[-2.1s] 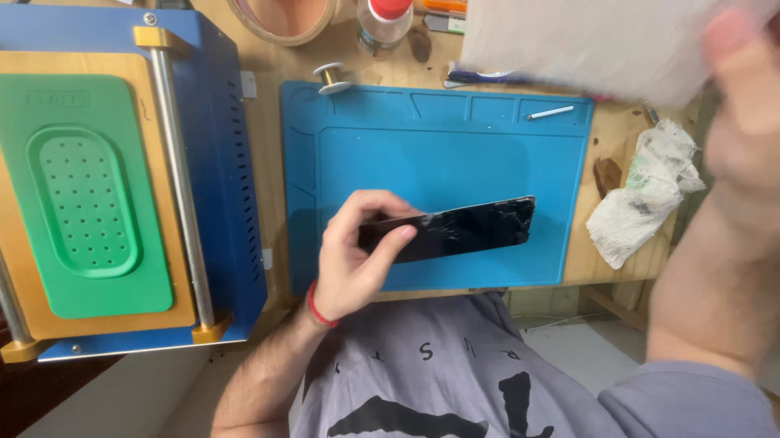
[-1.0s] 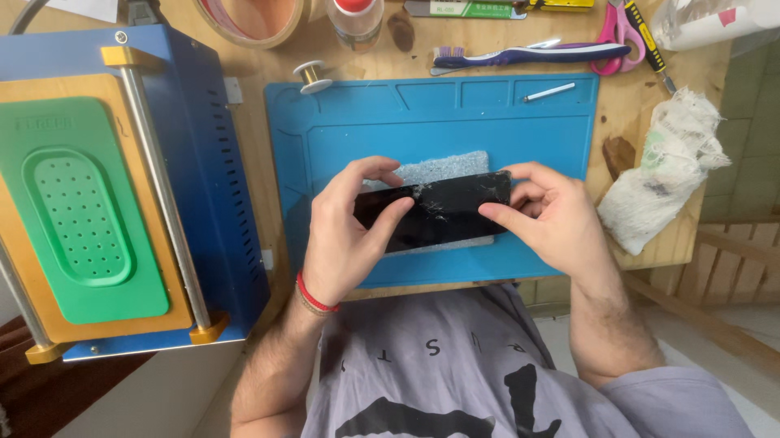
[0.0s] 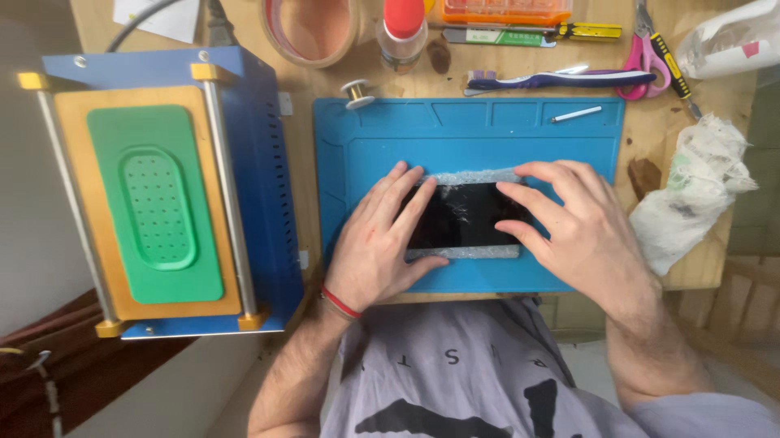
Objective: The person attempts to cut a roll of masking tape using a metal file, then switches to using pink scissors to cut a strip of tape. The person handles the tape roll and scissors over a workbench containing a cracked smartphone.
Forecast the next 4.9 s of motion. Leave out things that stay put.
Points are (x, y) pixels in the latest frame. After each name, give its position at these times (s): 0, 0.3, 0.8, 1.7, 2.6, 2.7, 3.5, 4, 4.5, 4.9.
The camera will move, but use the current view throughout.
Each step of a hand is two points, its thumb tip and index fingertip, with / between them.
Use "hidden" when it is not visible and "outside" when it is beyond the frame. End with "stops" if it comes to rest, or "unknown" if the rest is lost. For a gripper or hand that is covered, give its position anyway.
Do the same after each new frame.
cracked black smartphone: (456, 217) (459, 230) (467, 220) (488, 218) stops
roll of tan tape: (311, 26) (311, 26) outside (501, 239) (502, 234) (506, 236) (484, 244) (502, 238) (490, 248) (501, 248)
left hand: (448, 267)/(433, 188) (455, 264)/(431, 191) (456, 272)/(432, 186) (495, 266)/(451, 189) (493, 277)/(467, 204) (486, 267)/(474, 227) (479, 314)/(435, 188) (488, 275)/(482, 246) (485, 304)/(463, 196) (489, 322)/(443, 185)
right hand: (498, 223)/(499, 191) (355, 108)/(351, 114) (280, 88)/(314, 61) (506, 292)/(510, 270) (516, 288)/(514, 271) (517, 292)/(515, 274) (496, 289)/(498, 278) (511, 288)/(509, 266) (498, 301)/(497, 280) (505, 304)/(505, 277)

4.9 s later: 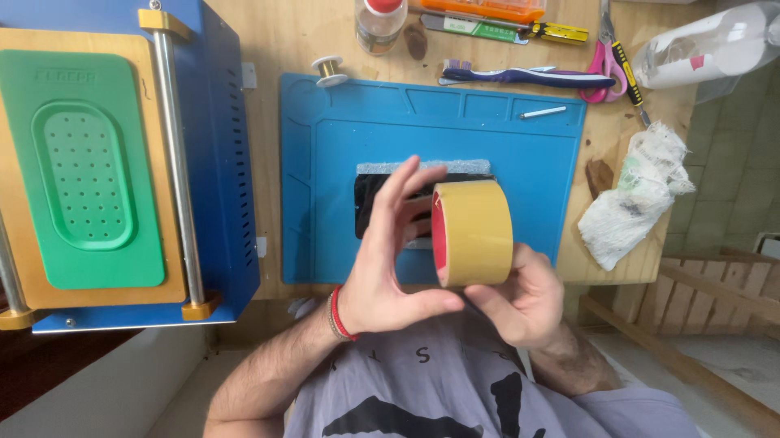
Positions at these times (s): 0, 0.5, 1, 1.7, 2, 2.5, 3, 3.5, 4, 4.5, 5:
roll of tan tape: (472, 234) (408, 222) (388, 216) (378, 218) (376, 219) (377, 218) (379, 216) (381, 215) (386, 213) (396, 206) (395, 202)
metal scalpel: hidden hidden (483, 74) (480, 74) (481, 73) (476, 75) (473, 81) (472, 83) (689, 23) (537, 215) (493, 264)
purple and white toothbrush: (528, 77) (528, 77) (505, 32) (506, 49) stops
left hand: (459, 306)/(417, 164) (418, 274)/(381, 160) (405, 268)/(358, 162) (394, 265)/(350, 160) (392, 264)/(348, 159) (392, 262)/(349, 161) (393, 260)/(350, 158) (395, 259)/(351, 157) (399, 258)/(357, 155) (415, 251)/(366, 155) (412, 243)/(367, 150)
right hand: (470, 291)/(471, 264) (528, 132)/(526, 131) (501, 73)/(499, 69) (520, 83)/(538, 76) (519, 75)/(535, 73) (529, 63)/(523, 74) (500, 81)/(523, 79) (497, 92)/(513, 76) (735, 2)/outside (512, 223)/(500, 206) (458, 255)/(458, 247)

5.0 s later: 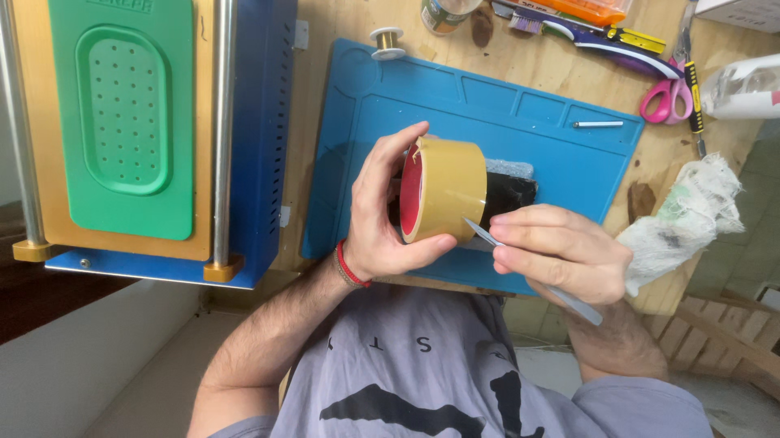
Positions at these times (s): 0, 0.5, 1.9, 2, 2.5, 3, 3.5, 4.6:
roll of tan tape: (444, 191) (444, 193) (443, 206) (443, 207) (442, 217) (441, 213) (446, 206) (458, 202)
metal scalpel: (534, 271) (523, 275) (532, 292) (532, 290) (544, 293) (540, 281) (573, 224) (574, 191)
left hand: (454, 237)/(422, 130) (452, 238)/(426, 133) (436, 250)/(443, 136) (434, 251)/(446, 141) (425, 246)/(451, 160) (428, 250)/(440, 158) (463, 259)/(439, 153) (478, 246)/(454, 162)
right hand: (495, 257)/(499, 248) (486, 257)/(490, 248) (496, 281)/(492, 273) (496, 281)/(491, 273) (509, 278)/(511, 271) (515, 273)/(510, 260) (536, 234)/(526, 224) (525, 203)/(532, 206)

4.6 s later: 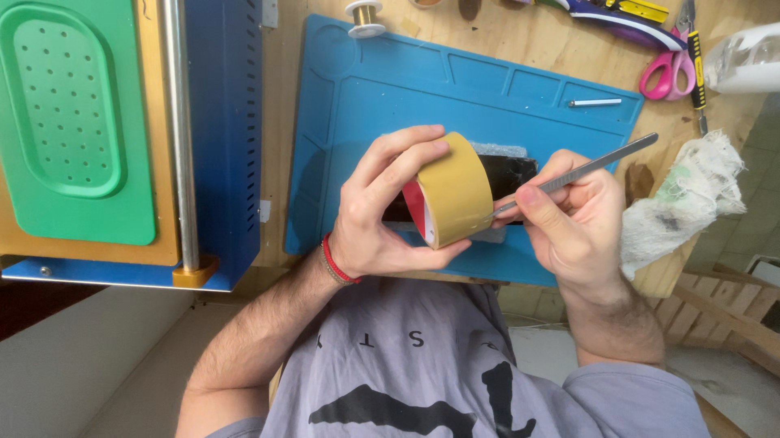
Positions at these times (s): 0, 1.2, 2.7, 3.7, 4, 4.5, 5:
metal scalpel: (573, 175) (561, 172) (541, 168) (546, 166) (550, 165) (551, 168) (556, 168)

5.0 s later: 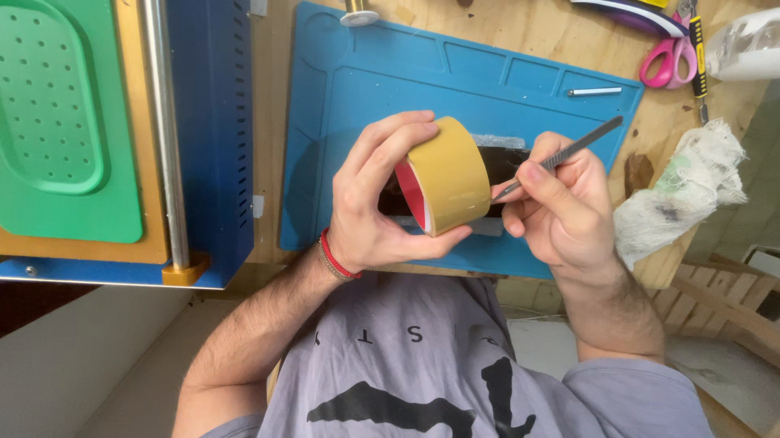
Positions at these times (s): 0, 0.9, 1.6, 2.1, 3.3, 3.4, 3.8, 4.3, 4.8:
roll of tan tape: (445, 176) (442, 178) (443, 176) (445, 176) (445, 173) (448, 176) (431, 186) (415, 194) (423, 199)
metal scalpel: (557, 158) (547, 158) (547, 155) (556, 156) (579, 162) (582, 162) (589, 70) (523, 33) (499, 36)
left hand: (473, 225)/(431, 130) (469, 223)/(432, 133) (471, 222)/(431, 134) (471, 221)/(432, 132) (475, 218)/(428, 131) (475, 220)/(430, 134) (440, 234)/(408, 111) (411, 231)/(399, 103) (442, 232)/(419, 118)
right hand: (523, 168)/(528, 177) (513, 170)/(522, 182) (514, 167)/(521, 183) (523, 162)/(529, 176) (531, 164)/(539, 175) (537, 162)/(544, 170) (576, 91)/(567, 111) (557, 51)/(562, 45) (460, 216)/(459, 200)

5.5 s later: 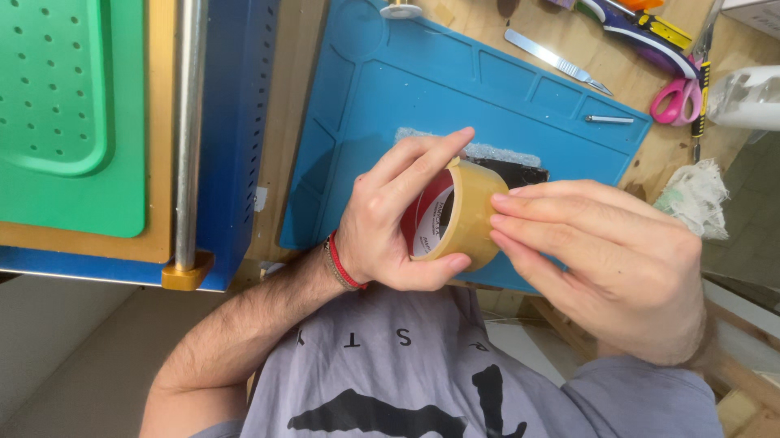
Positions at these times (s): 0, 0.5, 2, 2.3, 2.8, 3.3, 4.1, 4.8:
right hand: (496, 234)/(499, 226) (490, 234)/(496, 227) (511, 229)/(510, 241) (509, 233)/(512, 235) (502, 231)/(506, 238) (506, 230)/(509, 238) (486, 228)/(493, 229) (512, 235)/(504, 222)

